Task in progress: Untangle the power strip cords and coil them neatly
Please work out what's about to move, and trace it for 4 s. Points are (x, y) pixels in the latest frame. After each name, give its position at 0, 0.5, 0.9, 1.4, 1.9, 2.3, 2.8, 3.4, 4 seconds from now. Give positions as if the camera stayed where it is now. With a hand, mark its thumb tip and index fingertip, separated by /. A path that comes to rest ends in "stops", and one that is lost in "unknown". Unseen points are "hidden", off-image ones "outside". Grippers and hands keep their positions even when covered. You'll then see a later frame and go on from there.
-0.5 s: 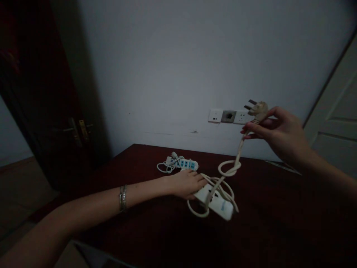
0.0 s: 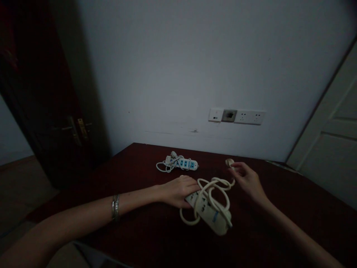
cream power strip with cord: (202, 205) (198, 189) (198, 180) (196, 181) (196, 187) (197, 191) (197, 190) (193, 192) (195, 193)
left hand: (194, 207)/(202, 193) (191, 186)/(203, 189) (193, 178)/(205, 180) (191, 176)/(201, 176) (192, 179)/(202, 168) (199, 184)/(206, 174) (203, 180)/(205, 179) (198, 180)/(203, 181) (200, 181)/(202, 181)
right hand: (230, 169)/(231, 168) (215, 182)/(212, 175) (215, 173)/(212, 170) (211, 179)/(209, 173) (208, 175)/(206, 173) (209, 179)/(206, 174) (211, 184)/(210, 178) (212, 186)/(209, 187) (211, 189)/(206, 185)

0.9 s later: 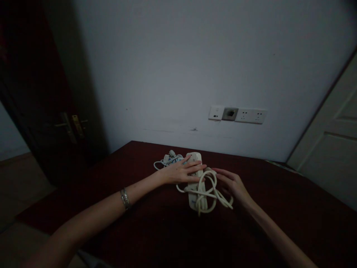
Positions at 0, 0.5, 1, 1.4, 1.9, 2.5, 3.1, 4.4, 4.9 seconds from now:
cream power strip with cord: (196, 181) (194, 182) (194, 187) (195, 191) (195, 191) (191, 192) stops
left hand: (190, 178)/(203, 180) (188, 176)/(200, 176) (190, 179)/(201, 168) (197, 185)/(204, 174) (201, 181)/(204, 179) (196, 180)/(201, 181) (198, 181)/(200, 181) (193, 179)/(197, 183) (194, 176)/(199, 174)
right hand: (214, 174)/(211, 170) (209, 179)/(208, 173) (207, 176)/(204, 173) (207, 179)/(204, 174) (210, 184)/(209, 178) (210, 187)/(208, 187) (210, 190)/(204, 185) (206, 184)/(204, 182) (210, 175)/(212, 172)

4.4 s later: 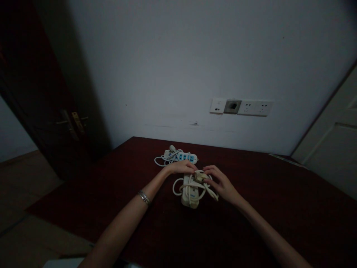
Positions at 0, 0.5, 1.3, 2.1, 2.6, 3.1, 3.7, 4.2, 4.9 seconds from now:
cream power strip with cord: (191, 187) (191, 186) (196, 173) (199, 164) (204, 176) (198, 161) (192, 153) (194, 160) (200, 160)
left hand: (193, 174)/(197, 178) (194, 171)/(199, 169) (205, 160)/(202, 155) (212, 157)/(207, 149) (214, 160)/(213, 155) (210, 161)/(207, 151) (198, 156)/(205, 152) (202, 166)/(207, 160) (191, 151)/(192, 154)
right hand: (205, 179)/(203, 176) (209, 170)/(211, 167) (207, 159)/(209, 156) (243, 120)/(247, 122) (235, 126)/(238, 128) (221, 132)/(220, 134) (213, 138)/(213, 139) (213, 143)/(209, 150) (219, 142)/(216, 149)

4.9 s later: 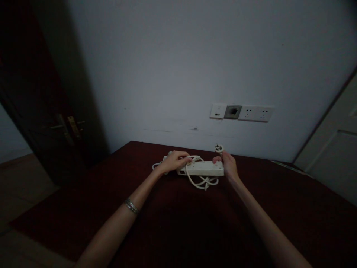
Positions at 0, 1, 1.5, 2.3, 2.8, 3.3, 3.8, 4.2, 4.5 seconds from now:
cream power strip with cord: (201, 168) (184, 173) (188, 173) (190, 175) (187, 157) (188, 152) (202, 153) (208, 159) (206, 160)
left hand: (191, 159)/(193, 162) (190, 152)/(193, 153) (193, 155)/(194, 148) (189, 178)/(189, 178) (183, 153)/(192, 157) (190, 156)/(193, 157) (196, 170)/(195, 160) (198, 179)/(203, 175) (200, 182)/(204, 180)
right hand: (221, 150)/(218, 157) (197, 163)/(197, 156) (201, 160)/(202, 159) (207, 159)/(211, 161) (204, 165)/(202, 167) (194, 171)/(197, 159) (207, 165)/(213, 161) (213, 169)/(219, 165) (210, 170)/(216, 164)

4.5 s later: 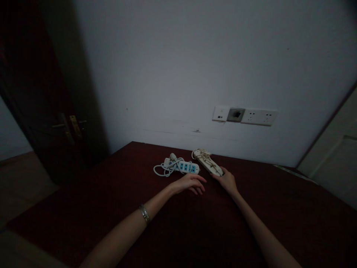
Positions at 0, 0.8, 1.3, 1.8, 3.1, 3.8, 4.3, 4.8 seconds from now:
left hand: (202, 186)/(206, 183) (198, 190)/(203, 189) (195, 184)/(198, 183) (193, 183)/(196, 181) (192, 184)/(195, 183) (184, 178)/(188, 178) (163, 156)/(161, 155) (168, 159)/(166, 158)
right hand: (212, 173)/(217, 167) (208, 173)/(217, 164) (216, 181)/(223, 171) (217, 186)/(217, 182) (217, 186)/(216, 185) (209, 177)/(208, 172) (196, 166)/(198, 161) (195, 167)/(194, 163)

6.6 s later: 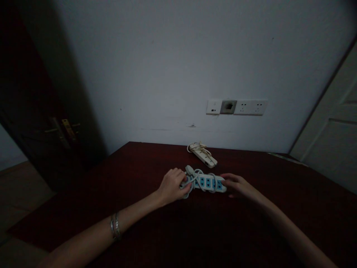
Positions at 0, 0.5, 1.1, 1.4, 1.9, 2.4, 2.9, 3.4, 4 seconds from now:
white power strip with blue sockets: (202, 182) (196, 177) stops
left hand: (189, 182)/(185, 181) (189, 179)/(185, 180) (190, 170)/(185, 170) (190, 170)/(185, 170) (190, 170)/(185, 170) (189, 171)/(190, 160) (188, 170)/(191, 162) (188, 170)/(191, 165) (188, 167)/(191, 168)
right hand: (222, 181)/(219, 177) (202, 173)/(201, 174) (196, 169)/(198, 171) (196, 171)/(198, 173) (196, 174)/(198, 174) (195, 177)/(198, 176) (194, 174)/(197, 175) (194, 174)/(197, 176) (195, 177)/(198, 178)

